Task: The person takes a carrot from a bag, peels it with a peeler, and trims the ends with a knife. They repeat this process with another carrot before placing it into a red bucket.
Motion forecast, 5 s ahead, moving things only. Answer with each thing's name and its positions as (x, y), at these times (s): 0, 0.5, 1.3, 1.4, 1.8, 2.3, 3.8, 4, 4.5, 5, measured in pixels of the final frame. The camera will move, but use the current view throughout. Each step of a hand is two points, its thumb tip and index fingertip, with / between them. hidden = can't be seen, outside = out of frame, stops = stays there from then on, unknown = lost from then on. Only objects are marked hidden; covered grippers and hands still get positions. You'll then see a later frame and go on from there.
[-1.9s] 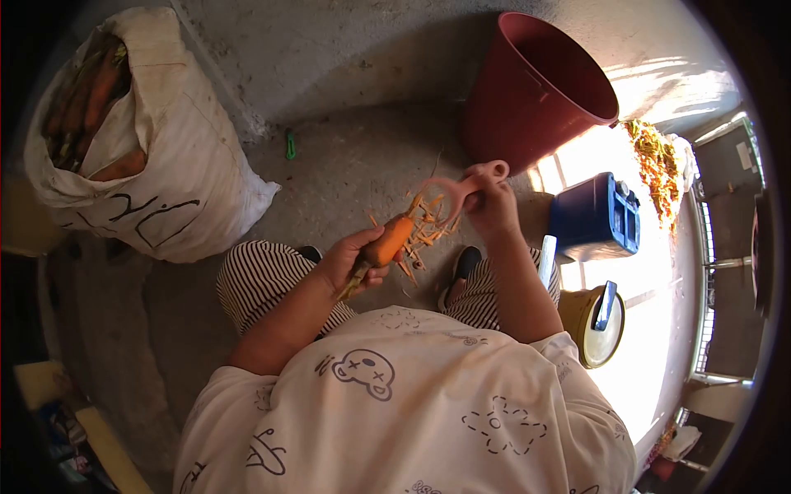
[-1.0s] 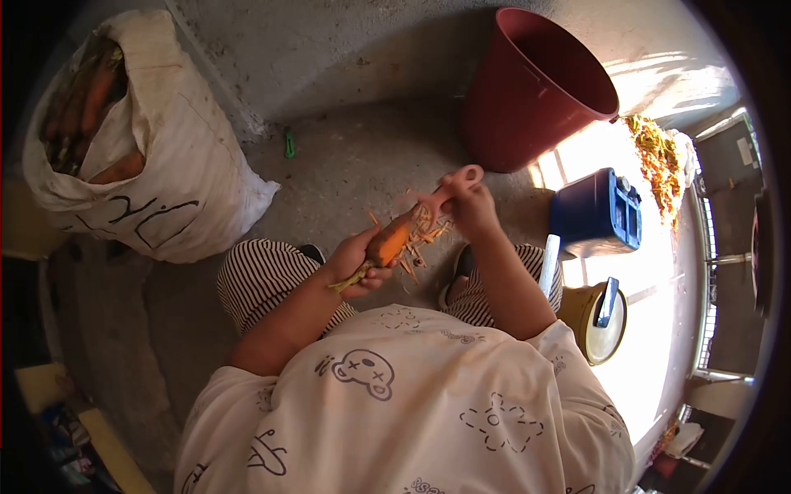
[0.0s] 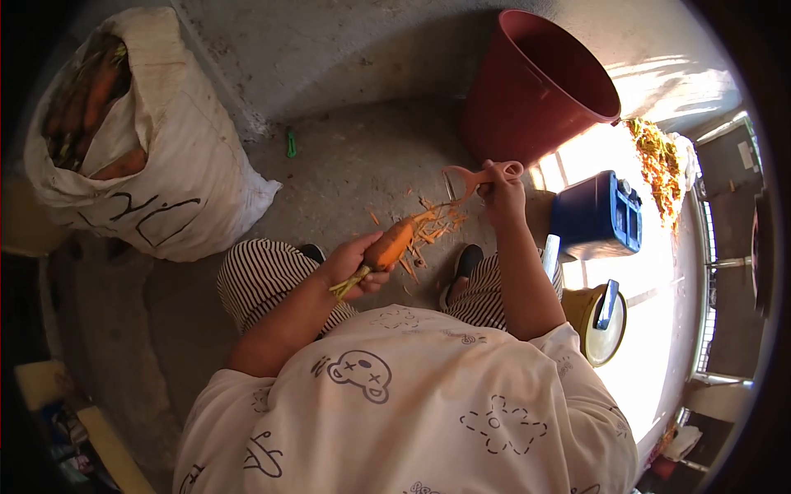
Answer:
small tapered carrot: (391, 246) (388, 242) (389, 244) (389, 240) (391, 239) (391, 244) (394, 232) (400, 226) (393, 218) (391, 209)
pink Y-shaped peeler: (477, 179) (474, 178) (407, 222) (451, 185) (438, 197) (466, 185) (545, 309) (494, 275) (436, 257) (461, 213)
long black-handled knife: (550, 259) (550, 259) (550, 259) (550, 259) (550, 259) (550, 259) (537, 289) (483, 236) (408, 214) (445, 204)
left hand: (377, 232)/(397, 249) (375, 229)/(398, 241) (379, 225)/(396, 241) (376, 229)/(395, 245) (381, 230)/(398, 240) (388, 257)/(395, 239) (402, 249)/(391, 235) (402, 242)/(392, 226) (392, 233)/(384, 219) (404, 222)/(394, 204)
right hand: (485, 162)/(480, 166) (478, 161)/(472, 166) (413, 202)/(412, 204) (455, 173)/(455, 176) (444, 178)/(442, 183) (469, 168)/(468, 172) (533, 317)/(539, 311) (494, 288)/(496, 263) (442, 265)/(435, 241) (453, 225)/(452, 220)

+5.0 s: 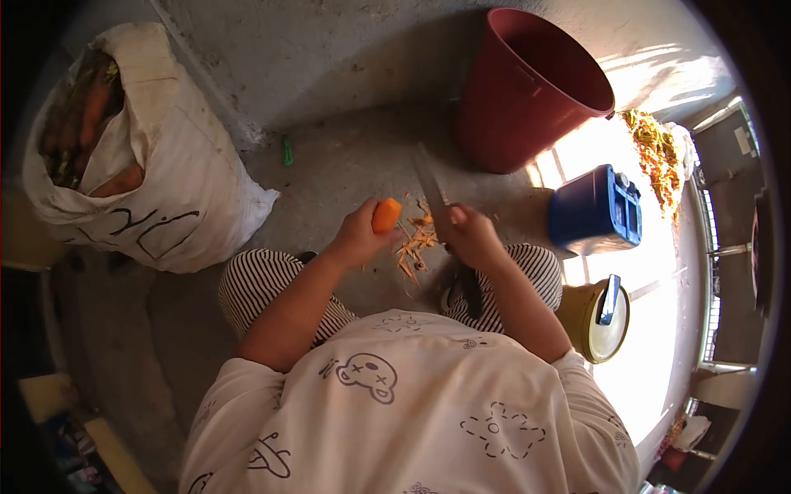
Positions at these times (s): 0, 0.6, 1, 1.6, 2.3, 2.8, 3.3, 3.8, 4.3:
small tapered carrot: (386, 215) (371, 214) (389, 220) (382, 216) (411, 236) (384, 217) (388, 218) (389, 233) (395, 227)
pink Y-shaped peeler: (456, 216) (559, 290) (512, 250) (448, 268) (467, 267) (480, 267) (475, 264) (488, 261) (489, 264)
long black-handled knife: (436, 210) (540, 279) (492, 237) (409, 238) (390, 209) (399, 228) (381, 220) (392, 215) (391, 233)
left hand: (399, 228)/(389, 210) (368, 196)/(374, 206) (370, 202)/(394, 214) (399, 233)/(394, 223) (414, 249)/(404, 227) (395, 234)/(389, 232) (402, 231)/(396, 237) (403, 239)/(398, 233) (401, 246)/(399, 244)
right hand: (448, 228)/(447, 223) (544, 294)/(542, 284) (498, 257)/(500, 244) (439, 267)/(443, 258) (425, 249)/(427, 246) (419, 262)/(419, 250) (415, 261)/(417, 247) (431, 254)/(432, 248) (430, 269)/(435, 259)

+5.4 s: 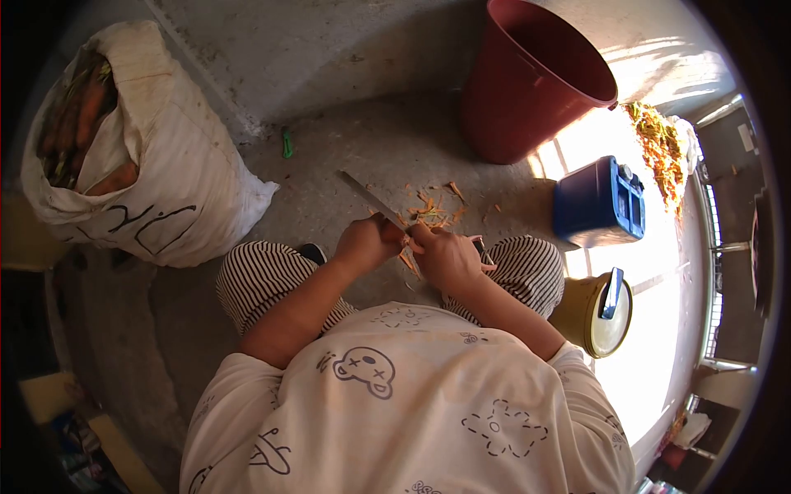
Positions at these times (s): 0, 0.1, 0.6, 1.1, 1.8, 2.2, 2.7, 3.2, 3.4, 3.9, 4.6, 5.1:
small tapered carrot: (393, 231) (402, 235) (392, 221) (397, 228) (381, 223) (394, 233) (379, 226) (498, 42) (557, 1) hidden hidden hidden
large thick carrot: hidden hidden hidden hidden hidden hidden hidden hidden hidden (85, 96) (112, 74) (393, 205)
pink Y-shaped peeler: (480, 252) (483, 255) (487, 262) (436, 216) (490, 269) (479, 258) (449, 220) (473, 234) (497, 240) (534, 309) (532, 250) (441, 165)
long black-handled knife: (383, 209) (392, 199) (385, 222) (415, 204) (388, 217) (387, 200) (424, 204) (455, 217) (474, 210) (538, 263) (534, 288) (536, 246)
left hand: (401, 247)/(391, 229) (408, 252)/(397, 230) (391, 243)/(383, 221) (405, 241)/(396, 213) (391, 239)/(387, 220) (400, 249)/(396, 231) (382, 212)/(395, 215) (486, 32)/(487, 38) (537, 59)/(525, 64) (103, 86)/(87, 76) (108, 59)/(96, 61) (348, 182)/(390, 197)
right hand: (420, 245)/(423, 241) (423, 235)/(427, 231) (423, 258)/(425, 253) (426, 224)/(428, 228) (423, 255)/(426, 249) (417, 240)/(420, 236) (431, 222)/(433, 228) (457, 235)/(462, 243) (485, 247)/(486, 248) (533, 305)/(543, 303) (508, 263)/(509, 246) (425, 164)/(424, 170)

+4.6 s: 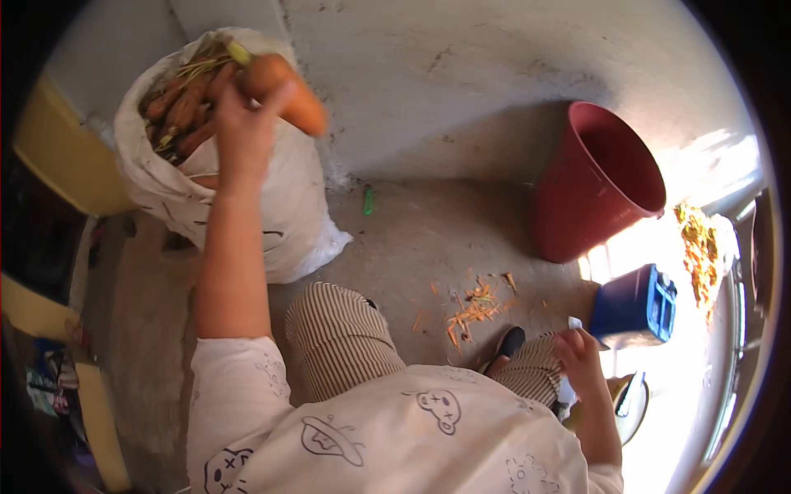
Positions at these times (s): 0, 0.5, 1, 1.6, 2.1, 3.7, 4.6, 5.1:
large thick carrot: (284, 94) (479, 288) (472, 291) (473, 302) (473, 308) (470, 312) stops
pink Y-shaped peeler: (573, 341) (521, 263) (530, 280) (558, 258) (545, 264) (520, 276) (485, 311) (499, 305)
long black-handled knife: (571, 370) (581, 340) stops
left hand: (291, 80)/(265, 69) (454, 263)/(478, 281) (467, 267)/(487, 282) (464, 284)/(482, 296) (467, 288)/(486, 300) (466, 289)/(481, 304) stops
right hand: (553, 349)/(556, 336) (510, 260)/(506, 264) (554, 250)/(543, 257) (569, 235)/(569, 240) (555, 244)/(554, 251) (523, 264)/(529, 264) (507, 274)/(505, 280) (518, 275)/(515, 277)

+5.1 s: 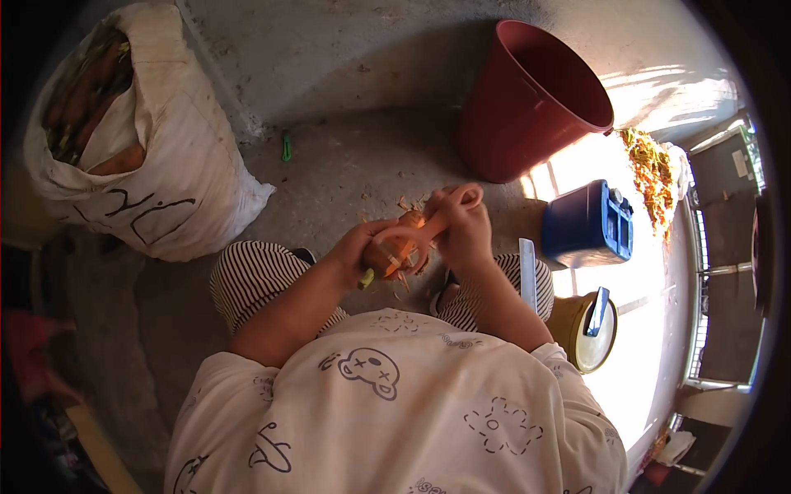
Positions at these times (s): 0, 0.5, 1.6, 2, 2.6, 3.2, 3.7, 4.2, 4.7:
large thick carrot: (393, 247) (386, 244) (390, 247) (392, 247) (392, 252) (392, 254) (389, 256) (387, 263) (389, 263)
pink Y-shaped peeler: (426, 230) (482, 191) (483, 190) (450, 197) (458, 198) (474, 194) (459, 199) (413, 234) (405, 245)
right hand: (444, 192)/(441, 195) (485, 169)/(488, 174) (492, 167)/(492, 175) (451, 186)/(459, 188) (456, 186)/(464, 182) (481, 173)/(481, 178) (463, 180)/(470, 185) (426, 199)/(426, 202) (418, 208)/(417, 214)

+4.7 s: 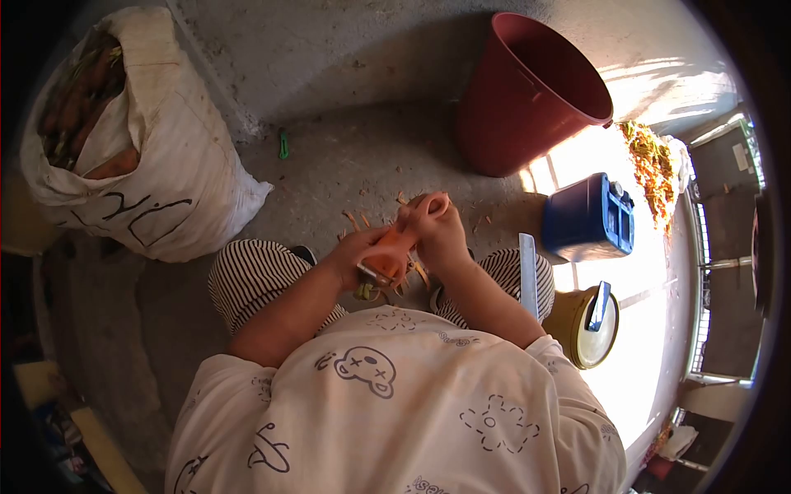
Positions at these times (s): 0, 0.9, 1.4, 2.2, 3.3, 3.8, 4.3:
large thick carrot: (386, 259) (386, 258) (393, 258) (398, 253) (386, 257) (392, 237) (391, 239)
pink Y-shaped peeler: (400, 241) (433, 215) (444, 207) (450, 199) (474, 194) (415, 251) (370, 197)
long black-handled knife: (528, 273) (528, 273) (528, 273) (528, 273) (528, 273) (528, 273) (514, 300)
left hand: (387, 222)/(406, 237) (389, 229)/(407, 242) (394, 230)/(408, 247) (403, 272)/(396, 251) (398, 266)/(393, 246) (385, 223)/(416, 223) (398, 247)/(407, 225)
right hand: (413, 203)/(413, 209) (445, 182)/(442, 188) (462, 169)/(460, 179) (451, 175)/(452, 183) (481, 165)/(477, 179) (420, 263)/(419, 239) (513, 338)/(533, 330)

